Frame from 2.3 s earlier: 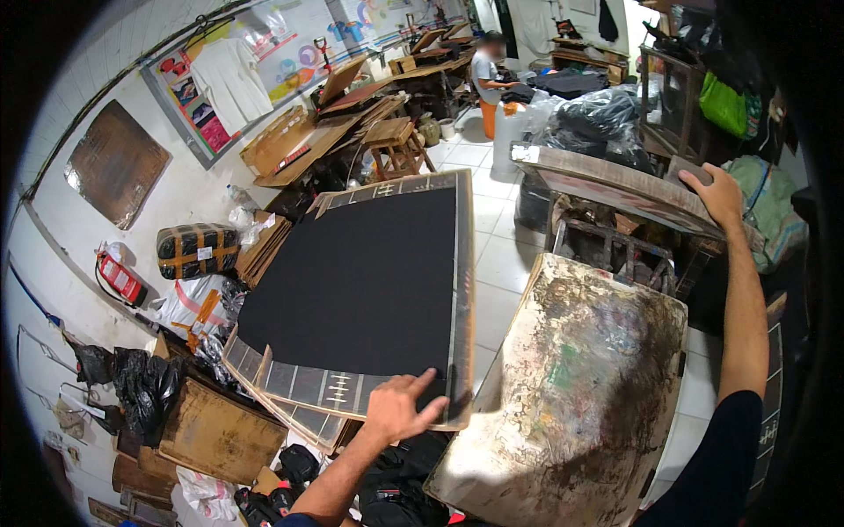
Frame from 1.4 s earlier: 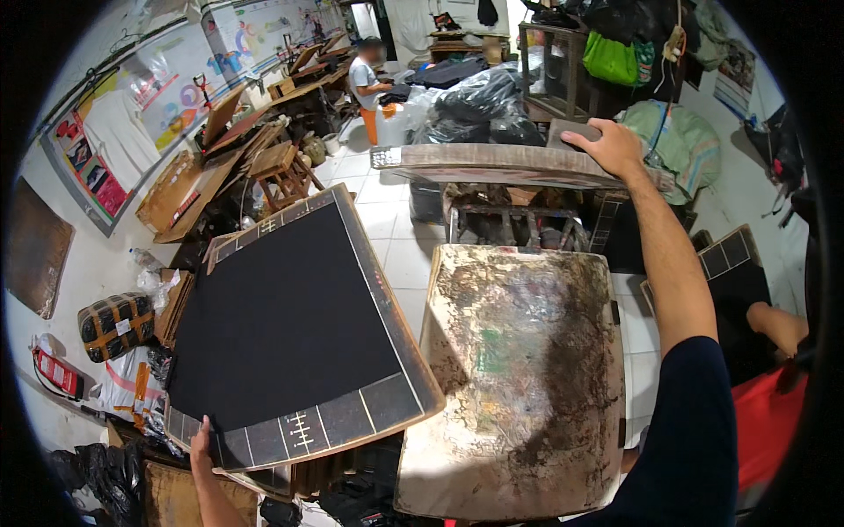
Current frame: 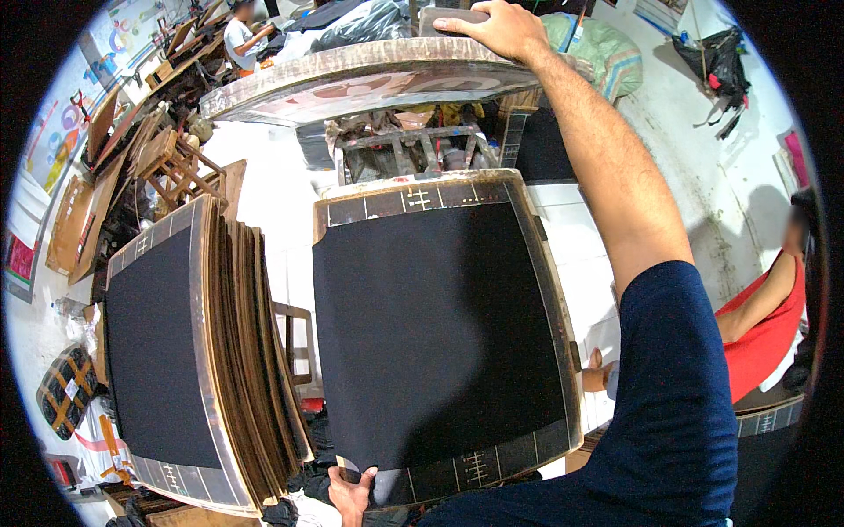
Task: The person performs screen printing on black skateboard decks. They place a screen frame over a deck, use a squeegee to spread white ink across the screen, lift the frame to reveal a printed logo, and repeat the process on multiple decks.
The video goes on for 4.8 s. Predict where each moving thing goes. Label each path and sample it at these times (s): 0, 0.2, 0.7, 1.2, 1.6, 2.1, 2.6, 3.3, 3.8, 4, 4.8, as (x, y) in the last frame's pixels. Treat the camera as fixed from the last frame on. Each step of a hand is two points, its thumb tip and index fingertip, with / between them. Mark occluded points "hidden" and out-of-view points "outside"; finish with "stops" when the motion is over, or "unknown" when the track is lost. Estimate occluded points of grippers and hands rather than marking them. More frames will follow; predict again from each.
wooden screen printing frame: (389, 82) (383, 80) (388, 83) (413, 203) (410, 211) (411, 212) (412, 215) (417, 211) (419, 212) (420, 212) (406, 214)
wooden squeegee: (455, 22) (449, 18) (453, 22) (477, 235) (461, 217) (464, 229) (452, 194) (472, 256) (469, 259) (469, 258) (458, 212)
left hand: (374, 470)/(343, 476) (372, 468)/(340, 470) (363, 451)/(327, 449) (316, 271)/(343, 272) (399, 310)/(361, 286) (397, 314)/(362, 287) (394, 318)/(361, 288) (384, 286)/(370, 267) (408, 229)/(403, 211) (405, 231)/(404, 217) (371, 314)/(354, 294)
right hand: (441, 24)/(479, 21) (438, 19)/(477, 16) (434, 27)/(471, 10) (453, 244)/(472, 221) (446, 229)/(452, 210) (453, 241)/(456, 226) (434, 202)/(440, 187) (471, 261)/(464, 246) (468, 262)/(462, 254) (466, 261)/(462, 255) (460, 220)/(453, 187)

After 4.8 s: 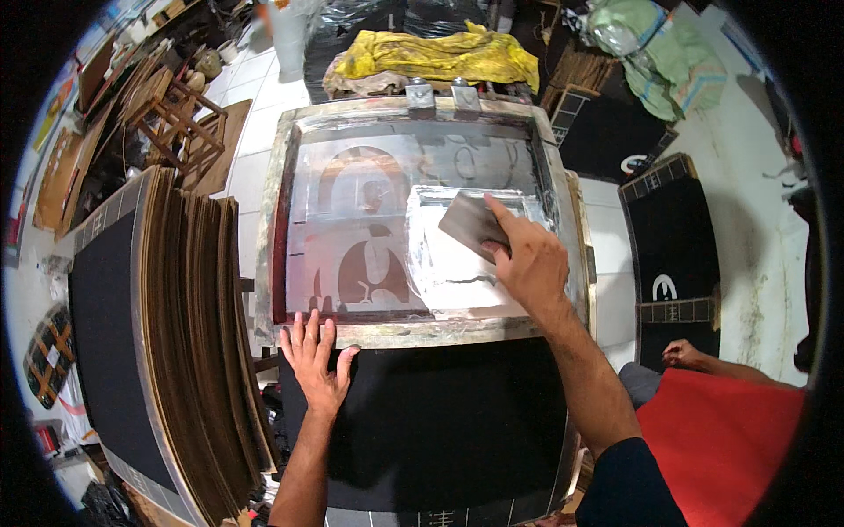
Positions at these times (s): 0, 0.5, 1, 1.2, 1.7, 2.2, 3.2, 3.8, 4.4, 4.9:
wooden squeegee: (491, 235) (490, 215) (488, 212) (488, 222) (492, 249) (480, 213) (498, 297) (498, 270) (473, 179) (495, 310)
left hand: (351, 346)/(330, 320) (361, 347)/(337, 336) (361, 347)/(337, 326) (363, 347)/(337, 321) (365, 349)/(331, 334) (360, 349)/(330, 318) (357, 347)/(325, 331) (355, 349)/(329, 317) stops
right hand: (492, 244)/(491, 195) (480, 214)/(482, 165) (480, 214)/(484, 165) (482, 219)/(490, 172) (503, 265)/(499, 235) (488, 221)/(481, 199) (503, 308)/(498, 291) (503, 279)/(503, 255) (473, 188)/(471, 157) (505, 326)/(499, 300)

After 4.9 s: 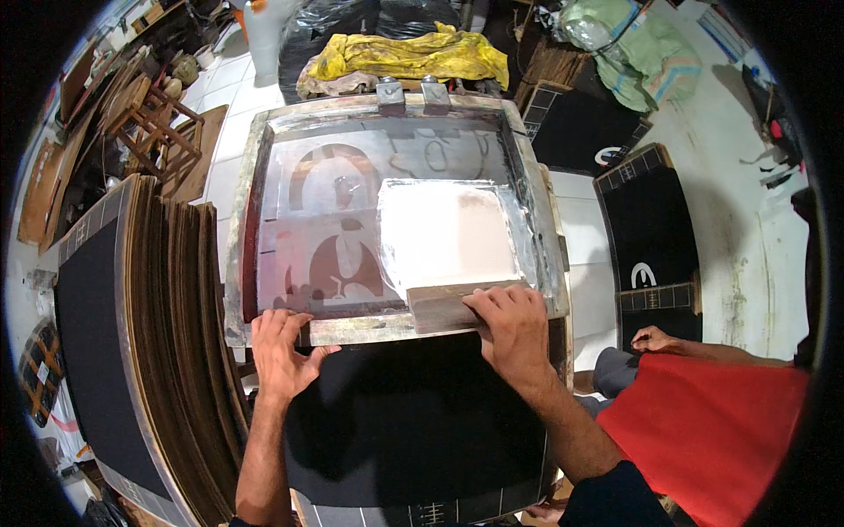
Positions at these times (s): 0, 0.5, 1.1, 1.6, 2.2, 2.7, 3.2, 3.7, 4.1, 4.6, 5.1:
wooden screen printing frame: (392, 217) (409, 210) (328, 54) (380, 45) (369, 43) (349, 50) (366, 56) (368, 32) (354, 8) (386, 27) (401, 221)
wooden squeegee: (468, 306) (522, 118) outside outside outside outside outside outside outside outside (477, 291)
board with black fabric: (105, 349) (105, 349) (117, 383) (95, 424) (183, 404) (224, 399) (405, 394) (409, 383) (411, 376) stops
left hand: (335, 349)/(307, 319) (183, 279)/(132, 254) (218, 516)/(203, 506) outside/(175, 511) (184, 513)/(178, 520) outside (315, 500)/(295, 505) (332, 501)/(303, 500) (326, 495)/(289, 488) (313, 467)/(268, 453) (284, 314)/(322, 310)
right hand: (479, 320)/(472, 295) (480, 157)/(559, 101) outside outside outside outside outside outside outside outside (436, 305)/(469, 273)

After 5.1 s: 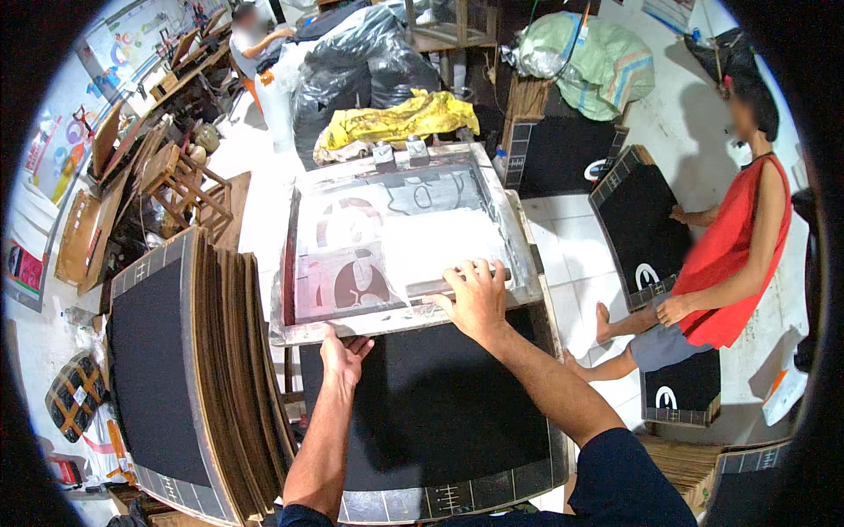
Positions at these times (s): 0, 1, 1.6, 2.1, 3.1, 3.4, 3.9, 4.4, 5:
wooden screen printing frame: (398, 244) (394, 245) (395, 246) (398, 248) (391, 249) (396, 249) (389, 251) (359, 150) (341, 145)
wooden squeegee: (456, 285) (450, 275) (444, 245) (460, 296) (431, 210) (446, 271) (458, 265) (426, 82) (420, 73)
board with black fabric: (158, 372) (158, 372) (158, 372) (158, 372) (158, 372) (158, 372) (158, 372) (158, 372) (166, 390)
left hand: (318, 322)/(348, 321) (388, 353)/(354, 322) (382, 357)/(351, 324) (383, 343)/(356, 321) (377, 351)/(355, 328) (378, 349)/(356, 330) (368, 321)/(330, 289) (207, 410)/(204, 400) (244, 508)/(228, 492)
right hand: (427, 298)/(448, 272) (451, 286)/(446, 271) (434, 254)/(439, 238) (464, 300)/(457, 291) (429, 217)/(426, 199) (456, 276)/(448, 266) (436, 278)/(466, 246) (403, 101)/(451, 56) (395, 95)/(443, 56)

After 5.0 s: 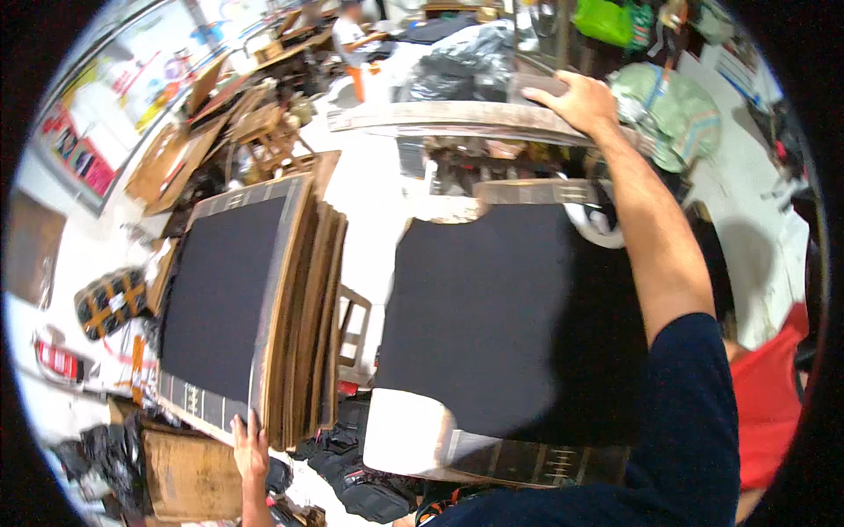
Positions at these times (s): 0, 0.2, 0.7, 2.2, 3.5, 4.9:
wooden screen printing frame: (475, 124) (484, 117) (481, 110) (489, 110) (489, 191) (483, 224)
wooden squeegee: (541, 88) (541, 83) (542, 79) (537, 71) (549, 215) (524, 205)
board with black fabric: (224, 303) (225, 296) (270, 324) (483, 344) (492, 331) (492, 331)
left hand: (261, 434)/(250, 414) (245, 429)/(239, 395) (376, 419)/(359, 384) (383, 434)/(357, 436) (373, 233)/(394, 231) (444, 315)/(427, 281)
right hand: (525, 98)/(556, 81) (529, 91)/(560, 76) (529, 82)/(561, 70) (525, 76)/(552, 56) (521, 218)/(553, 208) (507, 212)/(516, 201)

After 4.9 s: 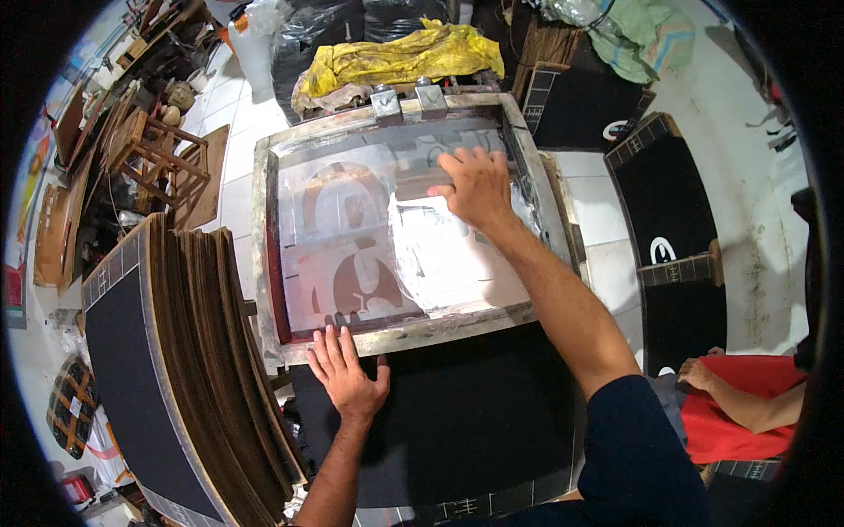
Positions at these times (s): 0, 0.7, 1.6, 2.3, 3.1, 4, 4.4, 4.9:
wooden screen printing frame: (400, 224) (412, 227) (398, 226) (410, 226) (365, 70) (304, 26) (327, 26) (321, 40)
wooden squeegee: (459, 178) (486, 290) (466, 231) (484, 307) outside outside outside outside
board with black fabric: (132, 375) (132, 375) (132, 375) (132, 375) (132, 375) (143, 397) (223, 424) (260, 382)
left hand: (378, 360)/(341, 328) (377, 352)/(342, 326) (371, 355)/(344, 331) (370, 354)/(342, 331) (197, 426)/(193, 417) outside/(211, 506) (280, 518)/(244, 503) outside/(253, 521)
right hand: (433, 195)/(446, 174) (488, 297)/(485, 284) (472, 236)/(462, 210) (492, 319)/(488, 301) outside outside outside outside

